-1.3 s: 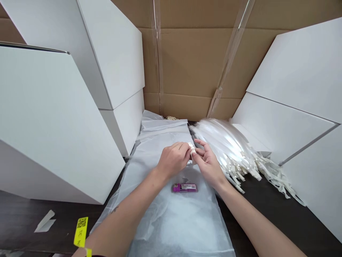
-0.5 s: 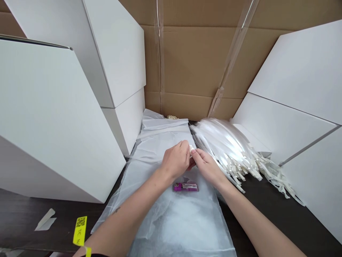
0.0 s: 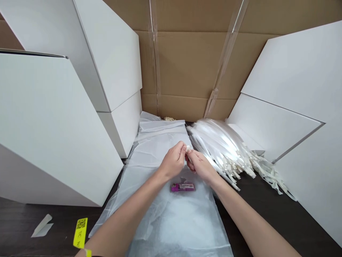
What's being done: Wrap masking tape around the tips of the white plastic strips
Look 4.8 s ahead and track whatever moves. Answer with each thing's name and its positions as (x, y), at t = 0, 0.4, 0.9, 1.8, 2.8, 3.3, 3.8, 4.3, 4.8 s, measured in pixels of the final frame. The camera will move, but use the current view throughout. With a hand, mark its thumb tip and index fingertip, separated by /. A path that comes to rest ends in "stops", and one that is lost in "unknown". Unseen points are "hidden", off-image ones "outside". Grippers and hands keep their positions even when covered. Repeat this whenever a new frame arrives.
masking tape roll: (189, 151) (188, 150) (189, 153) (187, 152) (178, 137) (182, 140) (183, 152) (180, 149) (181, 146)
white plastic strip bundle with taped tip: (188, 148) (186, 147) (188, 149) (189, 154) (182, 151) (178, 146) (175, 141) (178, 141) (180, 143)
left hand: (188, 146)/(186, 154) (187, 149)/(186, 160) (188, 149)/(185, 159) (190, 154)/(186, 165) (184, 150)/(184, 160) (174, 149)/(175, 154) (170, 145)/(174, 148) (174, 146)/(176, 151) (181, 148)/(178, 157)
right hand: (186, 149)/(189, 161) (189, 150)/(190, 162) (188, 151)/(190, 164) (193, 150)/(186, 158) (181, 145)/(179, 146) (182, 156)/(181, 155) (187, 149)/(188, 166) (176, 145)/(177, 157) (180, 147)/(183, 158)

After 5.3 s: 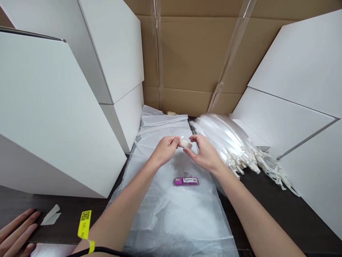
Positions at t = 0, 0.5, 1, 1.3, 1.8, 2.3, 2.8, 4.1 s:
masking tape roll: (185, 143) (190, 148) (185, 148) (185, 146) (187, 148) (186, 145) (187, 139) (183, 134)
purple lighter: (186, 181) (183, 187) outside (37, 234) hidden hidden hidden hidden
white plastic strip bundle with taped tip: (181, 138) hidden hidden hidden (182, 136) (184, 137) (186, 136) (187, 148)
left hand: (182, 137)/(181, 149) (187, 144)/(184, 154) (190, 150)/(186, 159) (188, 149)/(185, 158) (182, 137)/(179, 147) (183, 136)/(178, 147) (186, 139)/(184, 151) (190, 149)/(193, 158)
right hand: (186, 148)/(189, 143) (184, 192)/(182, 186) outside (48, 254)/(58, 231) (191, 136)/(186, 136) (182, 141)/(180, 151) (185, 140)/(184, 149) (187, 145)/(184, 149)

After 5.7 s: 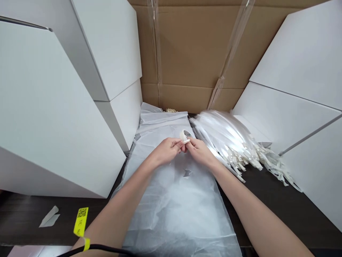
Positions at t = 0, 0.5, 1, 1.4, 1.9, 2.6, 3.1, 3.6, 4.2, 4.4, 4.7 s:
masking tape roll: (185, 136) (184, 133) (177, 142) (183, 145) (182, 142) (185, 142) (188, 134) (183, 134) (200, 145) (197, 152) (198, 157)
white plastic strip bundle with taped tip: (185, 141) (189, 149) (181, 139) (176, 132) (180, 133) (184, 133) (192, 140) (200, 153) (180, 131) (181, 131) (186, 136)
left hand: (186, 142)/(183, 153) (192, 149)/(191, 155) (175, 142)/(178, 147) (172, 138)/(175, 141) (177, 139)/(177, 144) (184, 135)/(179, 147) (189, 143)/(184, 152) (224, 165)/(218, 173) (180, 130)/(175, 143) (180, 131)/(175, 144) (185, 137)/(180, 148)
right hand: (186, 142)/(185, 150) (190, 144)/(179, 150) (190, 150)/(181, 150) (188, 141)/(193, 159) (177, 139)/(180, 153) (180, 139)/(185, 153) (186, 141)/(186, 149) (177, 137)/(177, 144) (196, 151)/(201, 157) (195, 160)/(204, 164) (193, 143)/(193, 137)

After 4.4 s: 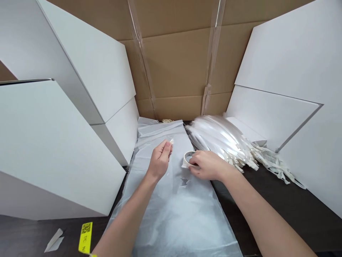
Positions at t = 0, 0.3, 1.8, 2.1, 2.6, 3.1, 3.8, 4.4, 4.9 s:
white plastic strip bundle with taped tip: (172, 142) (177, 146) (182, 158) (180, 159) (186, 145) (185, 132) (185, 133) (185, 150) (187, 173)
left hand: (170, 142)/(168, 155) (176, 147)/(173, 158) (182, 160)/(179, 166) (180, 162)/(180, 160) (163, 153)/(167, 149) (154, 153)/(152, 148) (163, 154)/(157, 151) (180, 160)/(186, 153) (182, 176)/(183, 176)
right hand: (191, 168)/(200, 171) (184, 152)/(185, 146) (184, 159)/(188, 164) (187, 157)/(190, 161) (197, 147)/(198, 151) (203, 141)/(203, 144) (200, 143)/(200, 145) (187, 154)/(189, 160) (187, 157)/(195, 158)

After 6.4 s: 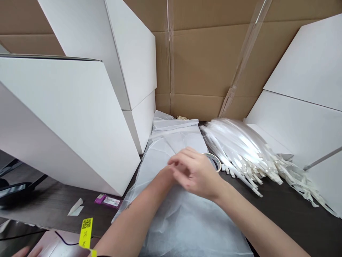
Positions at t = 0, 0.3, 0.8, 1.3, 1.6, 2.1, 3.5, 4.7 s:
purple lighter: (108, 201) (133, 184) (168, 160) (197, 141) (224, 147) (210, 159) (207, 152) (207, 153)
white plastic strip bundle with taped tip: (201, 176) (201, 176) (201, 176) (199, 156) (198, 144) (198, 145) stops
right hand: (172, 167)/(170, 166) (100, 219)/(104, 223) (91, 237)/(93, 231) (195, 152)/(191, 143) (220, 145)/(222, 145) (208, 150)/(207, 163) (205, 152)/(207, 159) (205, 151)/(207, 161)

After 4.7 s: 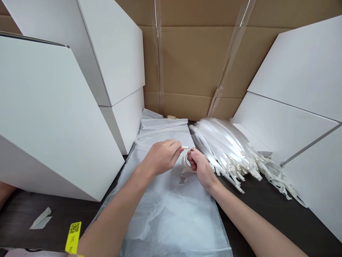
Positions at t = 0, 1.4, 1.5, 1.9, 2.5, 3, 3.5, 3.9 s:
purple lighter: (192, 153) (171, 193) stops
white plastic strip bundle with taped tip: (184, 148) (184, 146) (183, 147) (184, 148) (188, 153) (188, 153) (189, 156) (189, 156)
white plastic strip with taped tip: hidden (212, 164) (211, 164) (209, 154) (197, 154) (196, 155) (195, 157) (197, 155)
left hand: (182, 149)/(177, 154) (182, 147)/(176, 154) (182, 147)/(176, 154) (182, 149)/(177, 155) (186, 154)/(181, 160) (187, 155)/(181, 160) (185, 159)/(184, 162) (185, 159)/(181, 163)
right hand: (191, 151)/(193, 161) (209, 167)/(210, 167) (212, 167)/(210, 167) (209, 157)/(205, 153) (195, 156)/(196, 152) (193, 157)/(194, 155) (190, 159)/(191, 155) (196, 156)/(194, 153)

